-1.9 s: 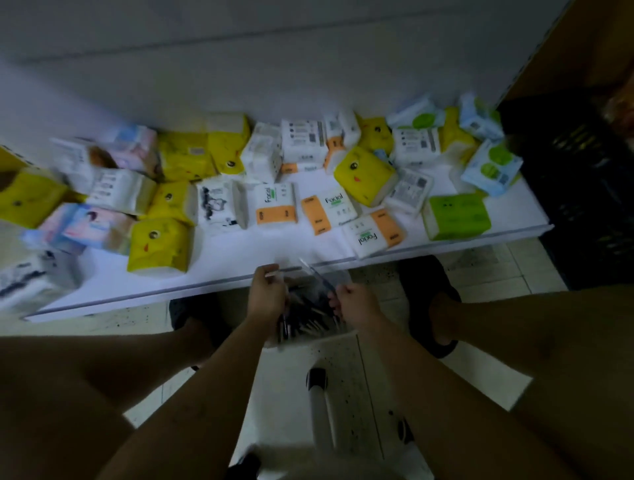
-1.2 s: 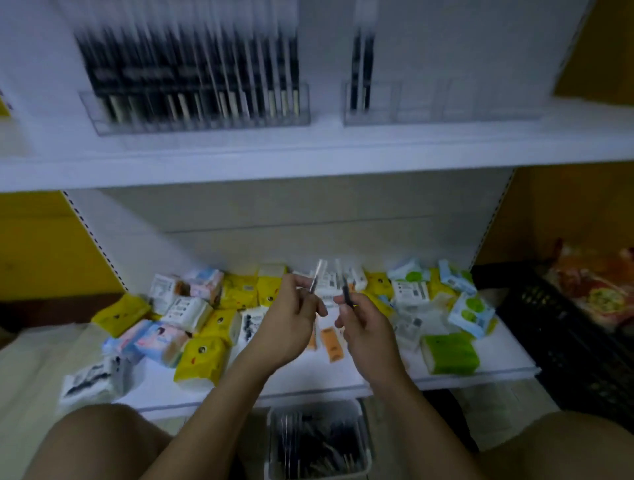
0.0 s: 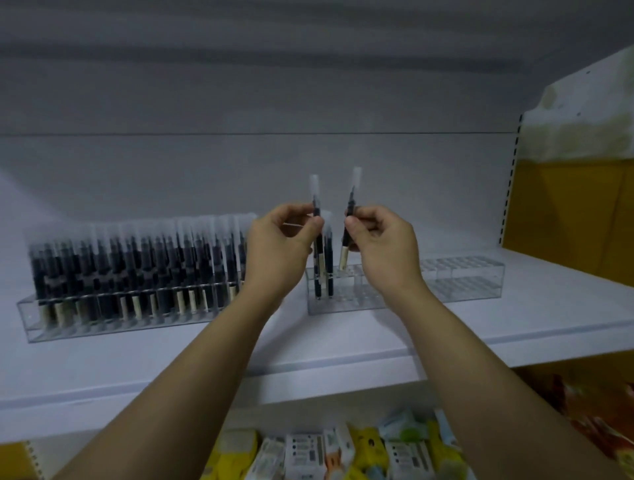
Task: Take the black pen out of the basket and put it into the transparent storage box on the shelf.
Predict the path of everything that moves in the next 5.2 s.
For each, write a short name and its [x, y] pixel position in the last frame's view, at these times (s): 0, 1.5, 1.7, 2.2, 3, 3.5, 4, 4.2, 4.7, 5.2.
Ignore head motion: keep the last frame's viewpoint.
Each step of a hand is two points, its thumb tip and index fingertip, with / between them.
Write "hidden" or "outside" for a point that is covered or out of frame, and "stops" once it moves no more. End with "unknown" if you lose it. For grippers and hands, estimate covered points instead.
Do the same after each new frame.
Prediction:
black pen with clear cap: [318, 227] [315, 250] [318, 249] [319, 261] [316, 258] [316, 258] [316, 257] [316, 257] [316, 257] hidden
black pen with clear cap: [350, 219] [332, 259] [332, 258] [332, 260] [328, 257] [327, 258] [328, 257] [328, 257] [328, 257] hidden
left hand: [319, 215]/[317, 206] [311, 238]/[309, 236] [315, 237]/[312, 235] [319, 249]/[319, 248] [318, 264]/[313, 253] [319, 268]/[313, 254] [329, 341]/[318, 303] [310, 460]/[296, 412] outside outside
right hand: [347, 216]/[345, 214] [327, 257]/[333, 256] [327, 257]/[333, 255] [327, 256]/[333, 255] [324, 266]/[330, 256] [323, 269]/[331, 255] [332, 343]/[341, 293] [338, 452]/[346, 394] outside outside

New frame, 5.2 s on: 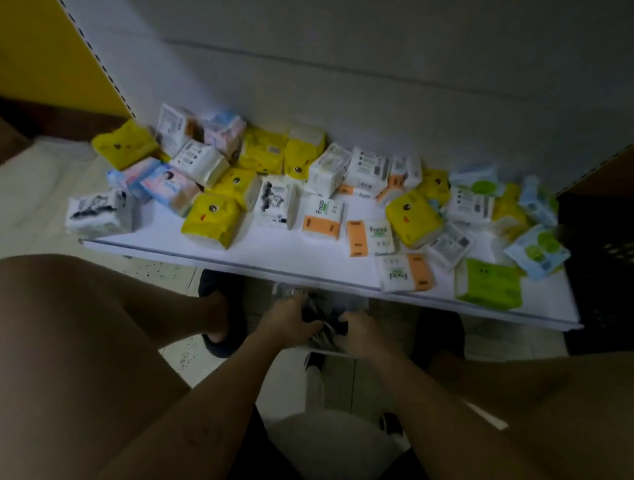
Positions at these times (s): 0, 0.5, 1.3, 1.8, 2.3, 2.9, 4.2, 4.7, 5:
black pen with clear cap: hidden hidden hidden hidden [302, 316] [304, 320] outside hidden hidden
black pen with clear cap: hidden hidden [328, 329] [340, 329] [359, 329] [345, 340] outside hidden hidden
left hand: [321, 324]/[312, 299] [314, 338]/[307, 330] [303, 349]/[295, 338] [312, 342]/[314, 327] [319, 337]/[316, 347] [301, 346]/[304, 344] outside unknown
right hand: [330, 337]/[335, 333] [325, 347]/[323, 356] [328, 341]/[329, 360] [347, 331]/[347, 336] [345, 346]/[348, 351] [348, 364]/[342, 374] outside unknown

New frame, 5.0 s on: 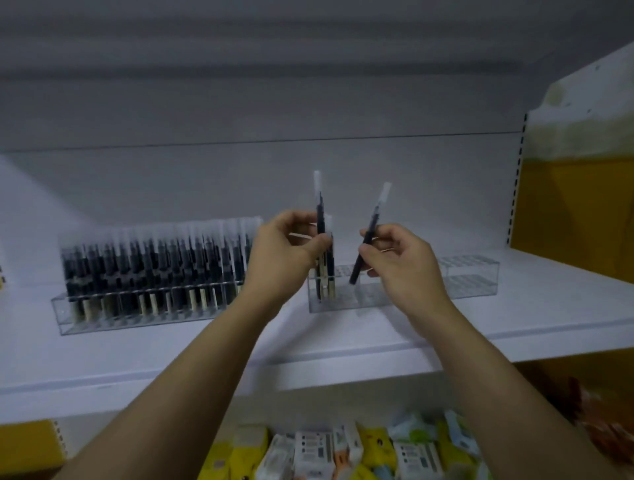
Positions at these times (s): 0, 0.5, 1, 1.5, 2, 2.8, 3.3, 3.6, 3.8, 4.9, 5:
black pen with clear cap: [321, 223] [326, 192] [335, 206] [337, 227] [329, 230] [340, 254] [337, 256] [334, 260] [336, 261] [344, 249] [344, 249]
black pen with clear cap: [369, 235] [356, 221] [352, 239] [348, 252] [347, 252] [349, 257] [346, 260] [347, 262] [348, 261] [355, 248] [355, 248]
left hand: [328, 233]/[323, 219] [336, 191]/[322, 159] [347, 203]/[330, 141] [353, 229]/[345, 209] [346, 232]/[340, 218] [363, 216]/[353, 208] [359, 219]/[341, 215] [355, 228]/[334, 222] [355, 221]/[336, 215] [324, 447]/[313, 368] outside/[310, 411]
right hand: [361, 244]/[360, 234] [350, 223]/[349, 216] [350, 241]/[349, 234] [349, 251]/[352, 237] [347, 251]/[351, 238] [349, 253]/[348, 242] [347, 255]/[344, 248] [348, 256]/[347, 254] [349, 256]/[349, 253] [333, 428]/[342, 343] [335, 477]/[341, 384]

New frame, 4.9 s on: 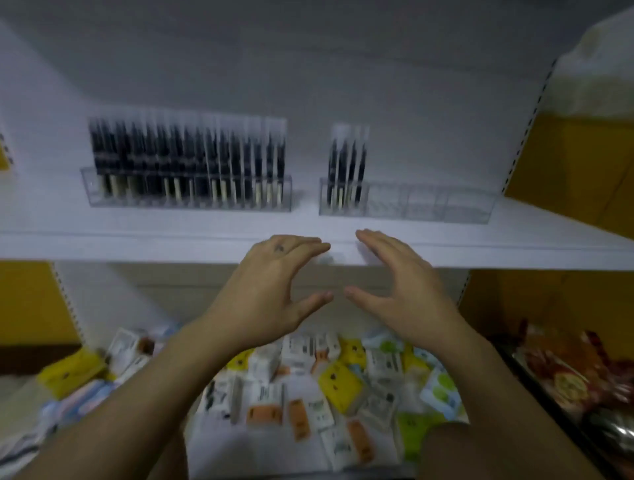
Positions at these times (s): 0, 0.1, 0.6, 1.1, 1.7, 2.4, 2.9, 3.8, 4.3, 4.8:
left hand: [335, 291]/[328, 241] [328, 323]/[322, 274] [308, 438]/[297, 387] outside outside outside outside outside outside outside
right hand: [341, 285]/[355, 225] [338, 319]/[350, 257] [305, 432]/[315, 378] outside outside outside outside outside outside outside

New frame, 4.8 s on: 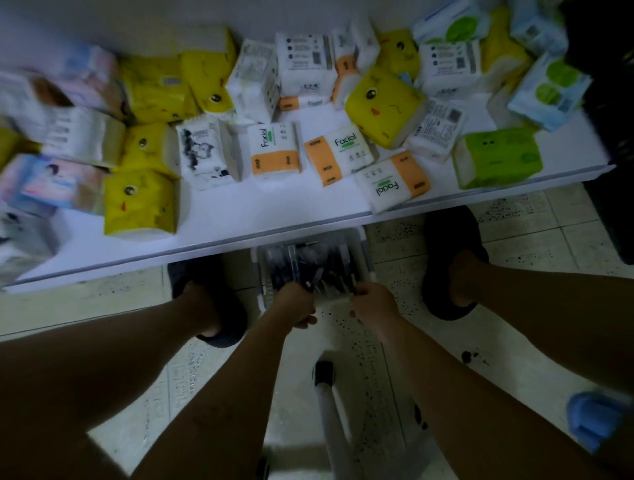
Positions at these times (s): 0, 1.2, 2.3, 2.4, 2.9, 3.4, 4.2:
black pen with clear cap: [295, 270] outside hidden hidden hidden hidden hidden
black pen with clear cap: [349, 270] outside hidden hidden hidden hidden hidden

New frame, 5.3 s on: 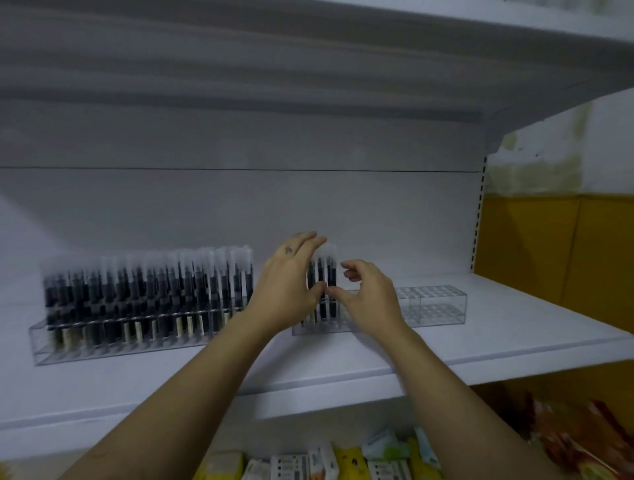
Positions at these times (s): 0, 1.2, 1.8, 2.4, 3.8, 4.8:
left hand: [326, 279]/[323, 231] outside outside outside outside outside
right hand: [326, 287]/[341, 263] outside outside outside outside outside

